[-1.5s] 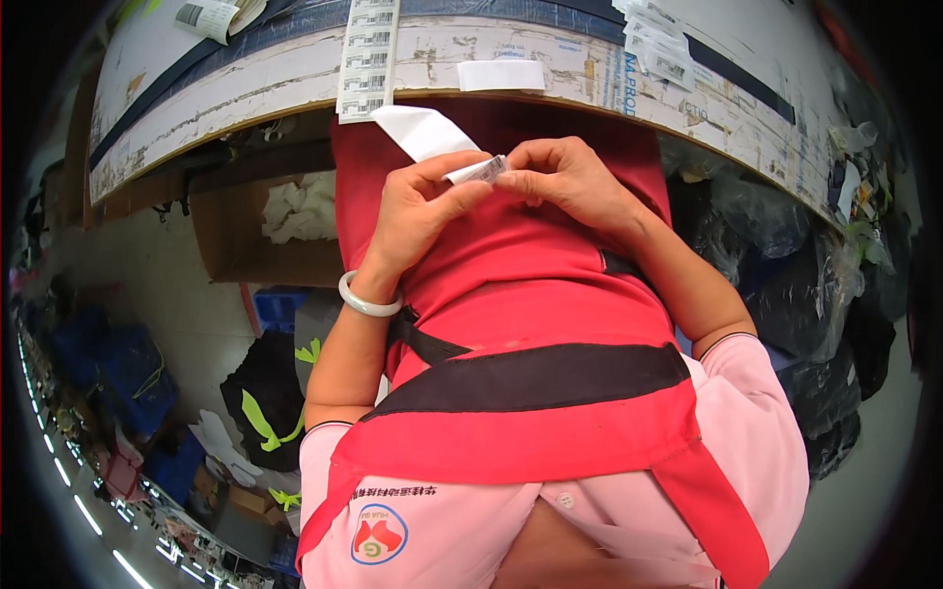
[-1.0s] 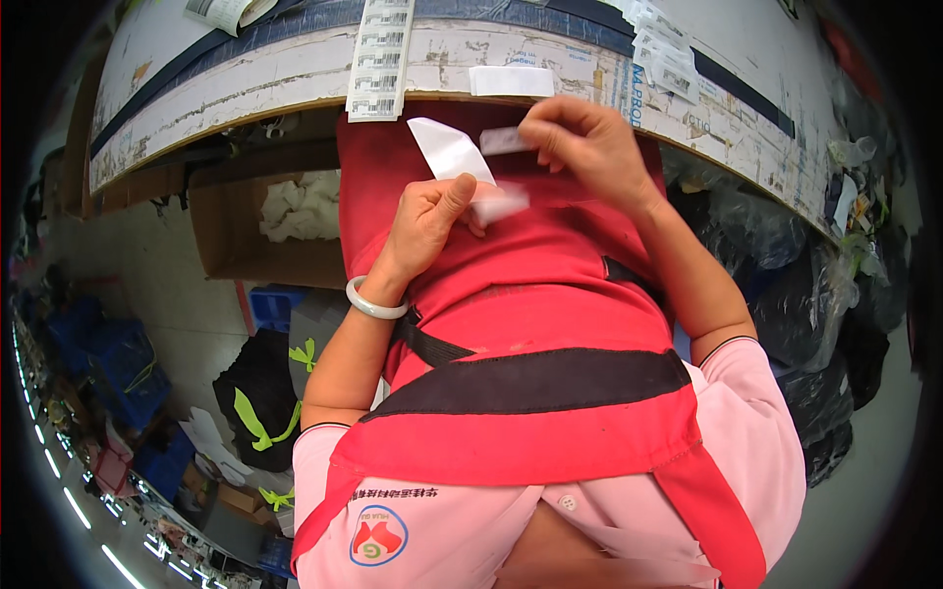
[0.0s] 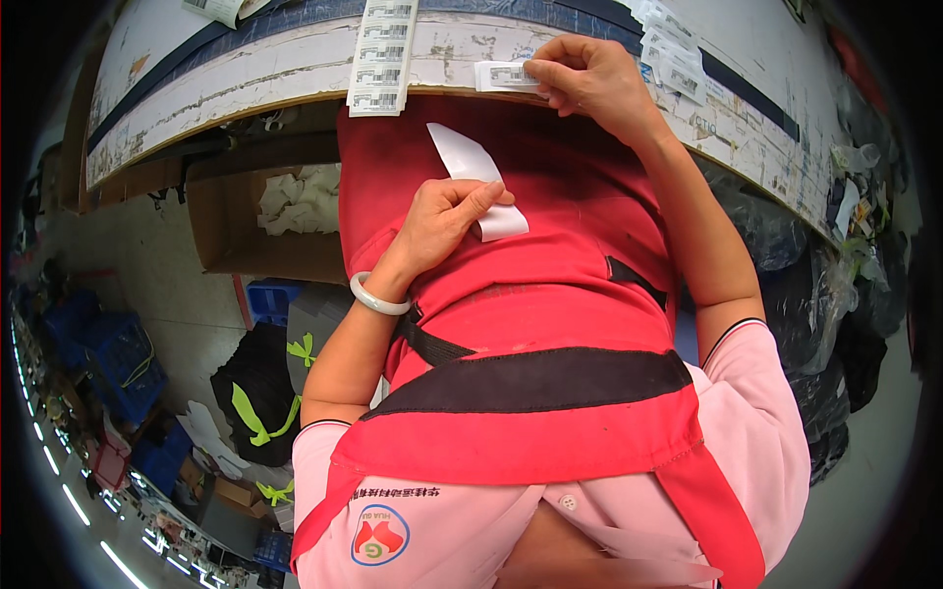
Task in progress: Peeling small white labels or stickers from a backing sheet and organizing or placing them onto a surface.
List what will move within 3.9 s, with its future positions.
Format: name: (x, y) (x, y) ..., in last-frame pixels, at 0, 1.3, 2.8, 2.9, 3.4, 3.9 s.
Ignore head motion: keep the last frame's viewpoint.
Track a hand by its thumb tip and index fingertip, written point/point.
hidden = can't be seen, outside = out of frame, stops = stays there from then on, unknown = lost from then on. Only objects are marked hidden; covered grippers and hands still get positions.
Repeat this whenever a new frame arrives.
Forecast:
label backing strip: (383, 53) (383, 53) (377, 164) (385, 171) (431, 182) (440, 188)
small barcode label: (513, 75) (674, 73) hidden hidden hidden hidden
right hand: (531, 64)/(533, 73) (682, 78)/(687, 80) (405, 231)/(398, 223) (425, 231)/(422, 215) (467, 133)/(460, 135) (484, 141)/(475, 147)

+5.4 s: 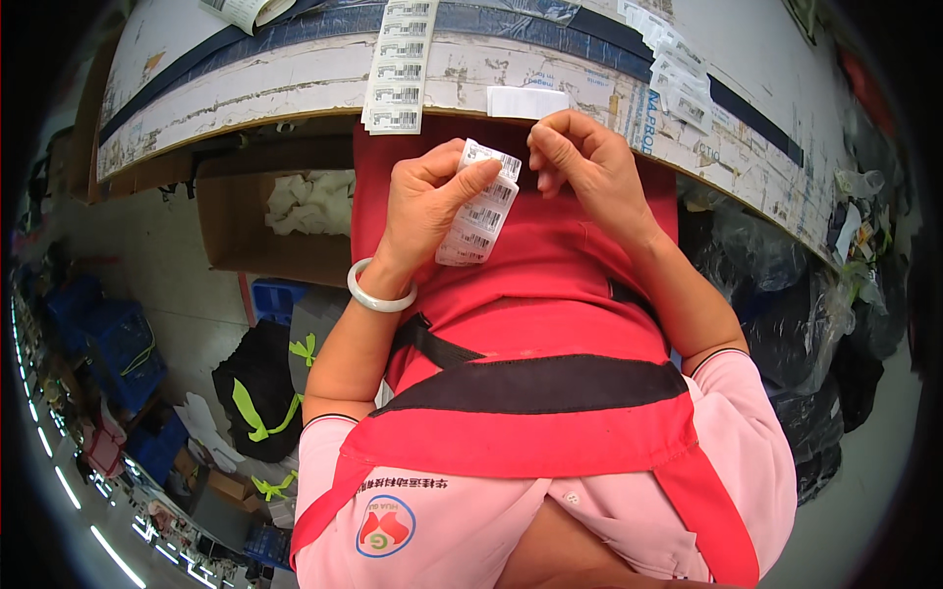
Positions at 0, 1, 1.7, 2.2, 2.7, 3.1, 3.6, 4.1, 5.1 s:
small barcode label: (492, 161) (523, 101) (522, 99) (525, 99) (676, 101) (690, 113) stops
small barcode label: hidden (502, 164) (507, 170) (510, 172) (501, 168) (507, 166) (484, 172) (528, 101) (519, 101)
left hand: (495, 171)/(502, 179) (483, 168)/(496, 170) (491, 175)/(502, 177) (492, 175)/(503, 179) (485, 168)/(497, 175) (490, 172)/(500, 173) (472, 148)/(485, 168) stops
right hand: (536, 138)/(529, 148) (541, 93)/(541, 101) (534, 89)/(542, 101) (541, 93)/(546, 104) (685, 108)/(695, 119) (605, 134)/(602, 128) (515, 184)/(519, 177) (553, 94)/(551, 96) (539, 93)/(540, 99)

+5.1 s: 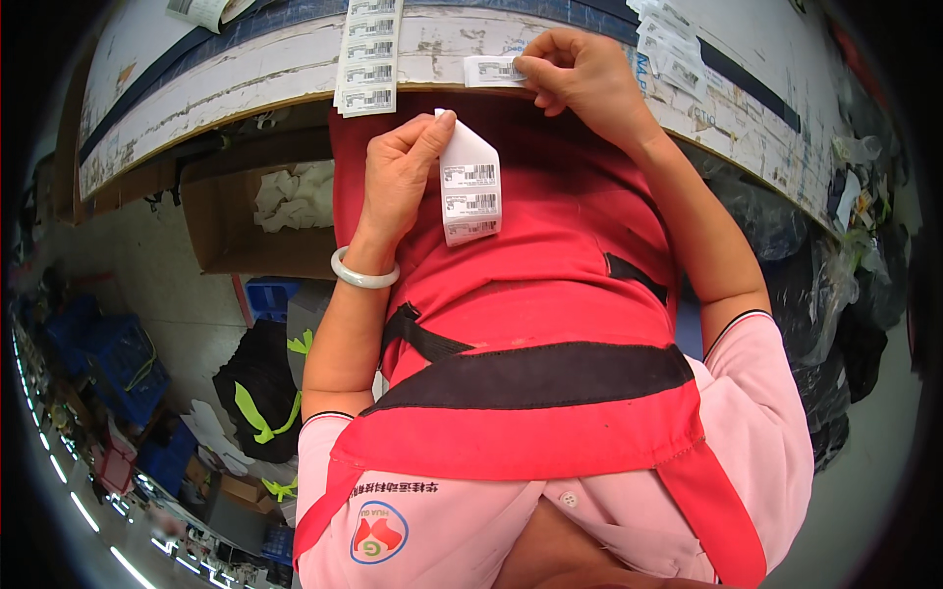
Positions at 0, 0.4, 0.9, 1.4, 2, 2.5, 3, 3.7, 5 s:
label backing strip: (470, 178) (471, 180) (463, 174) (472, 161) (464, 174) (466, 171) (468, 174) (473, 169) (479, 160)
small barcode label: (500, 71) (531, 68) (672, 57) hidden hidden hidden hidden hidden hidden
small barcode label: (470, 174) (472, 175) (465, 169) (481, 151) (515, 71) (503, 69) (500, 70) (521, 69) hidden
small barcode label: hidden hidden hidden hidden (466, 199) (469, 194) (469, 195) (472, 189) (483, 155)
left hand: (447, 118)/(464, 138) (442, 118)/(461, 127) (427, 117)/(452, 122) (479, 157)/(480, 122) (457, 140)/(477, 154) (458, 133)/(476, 146) (461, 137)/(478, 147) (463, 142)/(481, 140) (468, 157)/(480, 154)
right hand: (520, 60)/(522, 67) (569, 61)/(564, 65) (659, 72)/(670, 77) (498, 164)/(499, 165) (544, 68)/(539, 70) (531, 60)/(526, 66) (523, 61)/(522, 65) (556, 62)/(550, 66) (510, 137)/(507, 133)

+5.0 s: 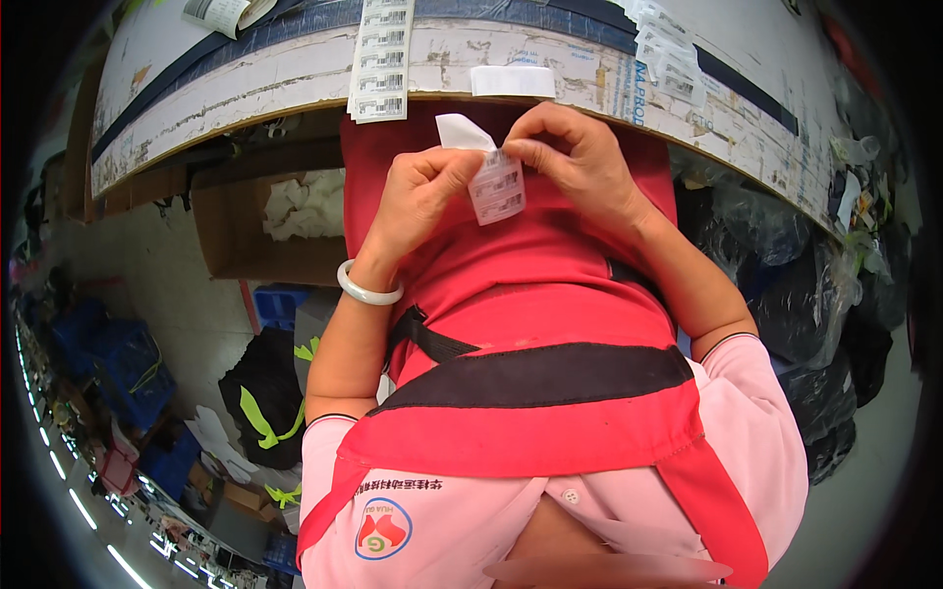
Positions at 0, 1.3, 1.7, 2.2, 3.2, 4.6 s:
label backing strip: (486, 166) (482, 188) (484, 189) (477, 184) (479, 160) (475, 170)
small barcode label: (491, 162) (504, 78) (505, 79) (679, 83) hidden hidden
small barcode label: hidden (490, 218) (491, 220) (489, 216) (505, 172) (503, 80)
small barcode label: hidden (493, 244) (495, 246) (497, 241) (515, 193) (485, 223)
left hand: (476, 164)/(488, 161) (468, 146)/(491, 163) (469, 146)/(492, 163) (479, 177)/(490, 155) (478, 177)/(492, 182) (470, 154)/(491, 172)
right hand: (516, 144)/(513, 140) (524, 69)/(528, 76) (524, 71)/(527, 76) (681, 89)/(692, 90) (524, 150)/(519, 149) (524, 72)/(525, 75)

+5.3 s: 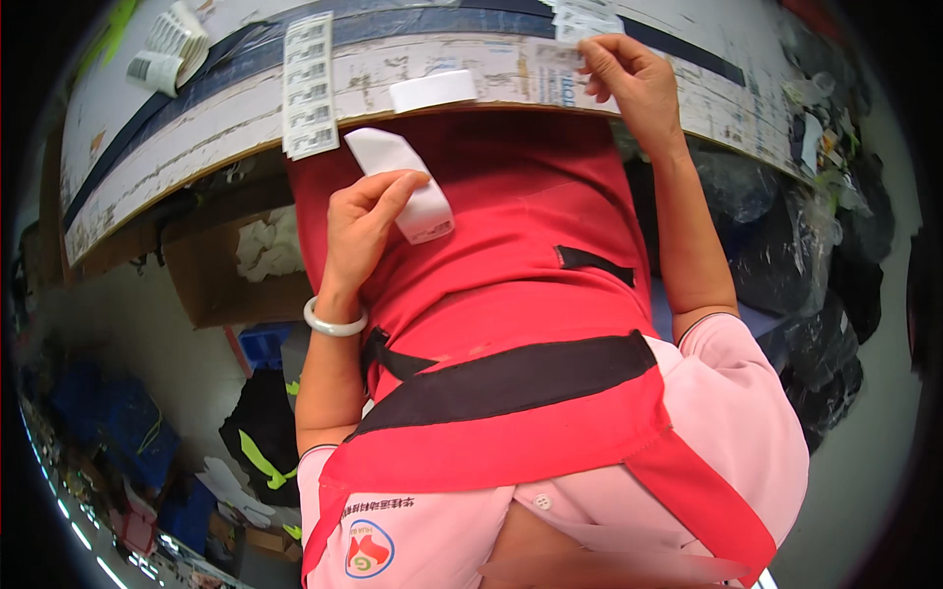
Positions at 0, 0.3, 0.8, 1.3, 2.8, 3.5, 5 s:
label backing strip: (407, 181) (408, 182) (394, 173) (417, 198) (422, 198) (411, 202) hidden
label backing strip: (308, 85) (308, 85) (308, 85) (308, 85) (308, 85) (308, 85) (366, 213)
small barcode label: (558, 56) (617, 54) hidden hidden hidden hidden hidden
small barcode label: (430, 231) (448, 220) (428, 186) (444, 105) (426, 90) (614, 63) hidden
left hand: (409, 183)/(423, 179) (423, 191)/(428, 167) (426, 203)/(434, 188) (399, 186)/(439, 207) (415, 188)/(441, 204) (411, 207)/(425, 199) (357, 189)/(371, 180)
right hand: (584, 52)/(578, 54) (615, 65)/(638, 55) (451, 190)/(455, 197) (464, 97)/(462, 99) (438, 76)/(445, 81) (607, 61)/(625, 57) (386, 162)/(391, 157)

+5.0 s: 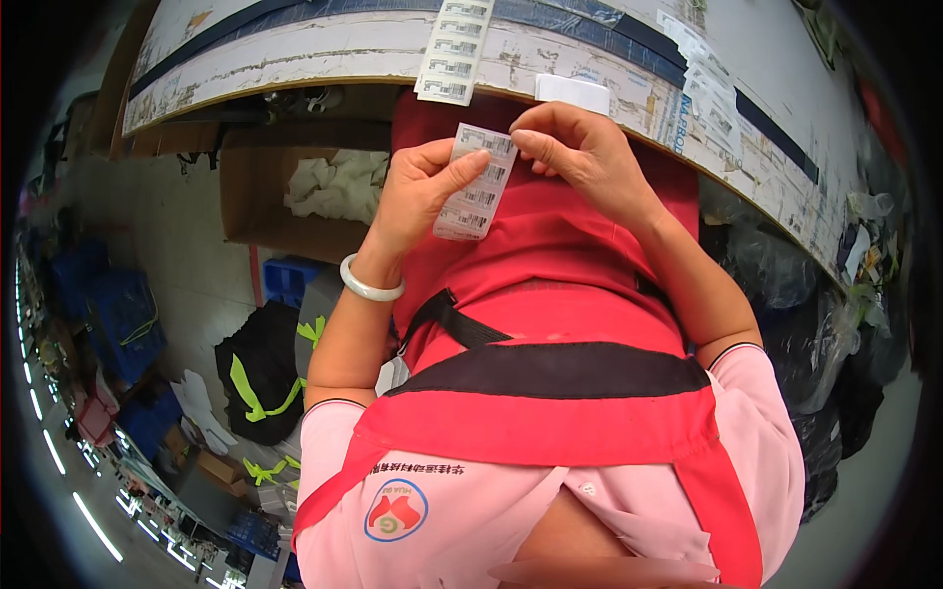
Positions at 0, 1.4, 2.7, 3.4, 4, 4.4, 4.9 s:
label backing strip: (474, 183) (504, 188) (526, 182) (527, 185) (531, 186) (521, 188) (535, 182)
small barcode label: (485, 141) (533, 136) (573, 91) (568, 92) (575, 92) (715, 121) (730, 135)
left hand: (481, 156)/(493, 153) (534, 159)/(531, 157) (521, 163)/(524, 165) (525, 166)/(527, 169) (528, 165)/(528, 167) (517, 157)/(522, 161) (530, 159)/(534, 159)
right hand: (521, 142)/(521, 139) (556, 141)/(544, 148) (589, 88)/(585, 93) (586, 89)/(582, 96) (589, 91)/(587, 94) (718, 125)/(724, 131) (579, 153)/(567, 150)

